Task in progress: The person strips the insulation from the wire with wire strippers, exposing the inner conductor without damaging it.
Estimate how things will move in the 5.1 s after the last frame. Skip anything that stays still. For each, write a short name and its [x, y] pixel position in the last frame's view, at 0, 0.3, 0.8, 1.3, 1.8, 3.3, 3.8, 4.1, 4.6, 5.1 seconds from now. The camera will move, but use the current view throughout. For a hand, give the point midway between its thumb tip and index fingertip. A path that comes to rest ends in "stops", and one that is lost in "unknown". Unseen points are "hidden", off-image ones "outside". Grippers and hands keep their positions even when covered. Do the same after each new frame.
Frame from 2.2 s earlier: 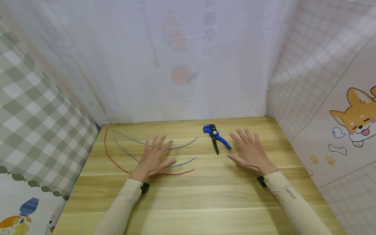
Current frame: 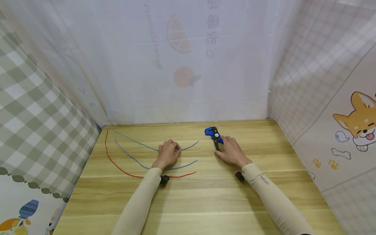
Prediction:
blue and black wire stripper: [217, 137] [218, 139] [222, 142] [225, 141] [228, 140] [232, 143] [230, 142] [229, 141] [233, 141] [235, 145]
thin blue wire: [156, 149] [157, 150] [160, 149] [164, 149] [167, 146] [170, 135] [170, 135] [170, 134] [171, 134] [174, 135]
left hand: [184, 153] [184, 153] [186, 150] [187, 150] [186, 145] [178, 137] stops
right hand: [222, 144] [224, 146] [229, 150] [232, 148] [232, 148] [226, 157] [224, 154] [223, 153] [228, 154] [230, 159]

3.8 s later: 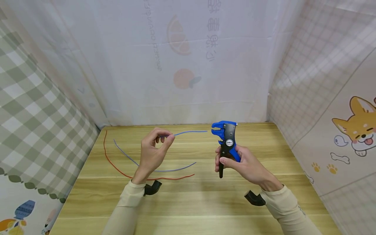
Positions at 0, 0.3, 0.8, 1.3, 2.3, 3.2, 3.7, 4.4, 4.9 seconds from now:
thin blue wire: [169, 136] [169, 136] [170, 135] [172, 136] [175, 138] stops
left hand: [176, 138] [176, 137] [177, 137] [178, 138] [183, 139] [184, 140] stops
right hand: [222, 156] [222, 156] [227, 157] [228, 162] [225, 161] [224, 161] [224, 162] [222, 163] [222, 164]

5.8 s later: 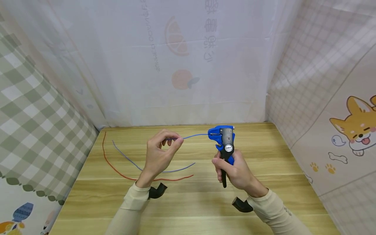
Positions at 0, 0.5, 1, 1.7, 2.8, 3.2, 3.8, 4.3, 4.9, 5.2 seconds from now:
blue and black wire stripper: [228, 149] [229, 151] [228, 148] [230, 148] [230, 146] [242, 140] [246, 144] stops
thin blue wire: [177, 140] [178, 140] [179, 139] [177, 137] [176, 137] [172, 136] [173, 142] [172, 148] [165, 151] [164, 152]
left hand: [185, 141] [187, 141] [188, 140] [185, 140] [183, 139] [179, 138] [183, 144] [186, 150] [185, 152] [186, 153]
right hand: [219, 164] [219, 164] [220, 162] [221, 163] [222, 161] [233, 155] [236, 156] stops

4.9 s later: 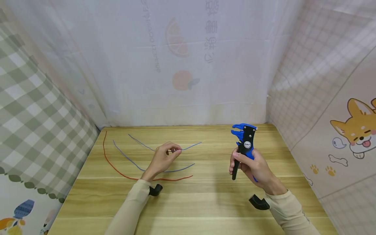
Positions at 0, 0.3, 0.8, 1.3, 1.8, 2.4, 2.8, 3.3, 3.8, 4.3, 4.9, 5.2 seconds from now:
blue and black wire stripper: [247, 146] [245, 147] [244, 148] [243, 149] [245, 148] [245, 148] [244, 149] [242, 148] stops
left hand: [185, 152] [185, 153] [187, 152] [188, 153] [188, 154] [188, 153] [185, 149] [182, 152] [178, 162] [175, 169] [175, 174] [175, 174]

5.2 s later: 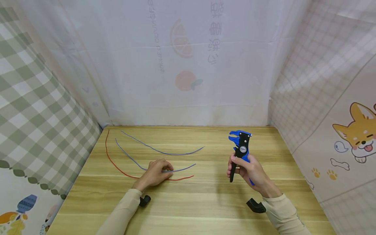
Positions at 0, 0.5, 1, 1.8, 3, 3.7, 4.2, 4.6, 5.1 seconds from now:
blue and black wire stripper: [242, 151] [242, 151] [242, 151] [240, 153] [234, 159] [230, 162] stops
thin blue wire: [151, 171] [151, 170] [153, 167] [157, 157] [167, 145] [170, 145] [172, 146] stops
left hand: [176, 174] [176, 174] [175, 170] [174, 156] [177, 148] [180, 148] [181, 149] stops
right hand: [236, 160] [235, 160] [236, 161] [233, 162] [226, 171] [222, 174] stops

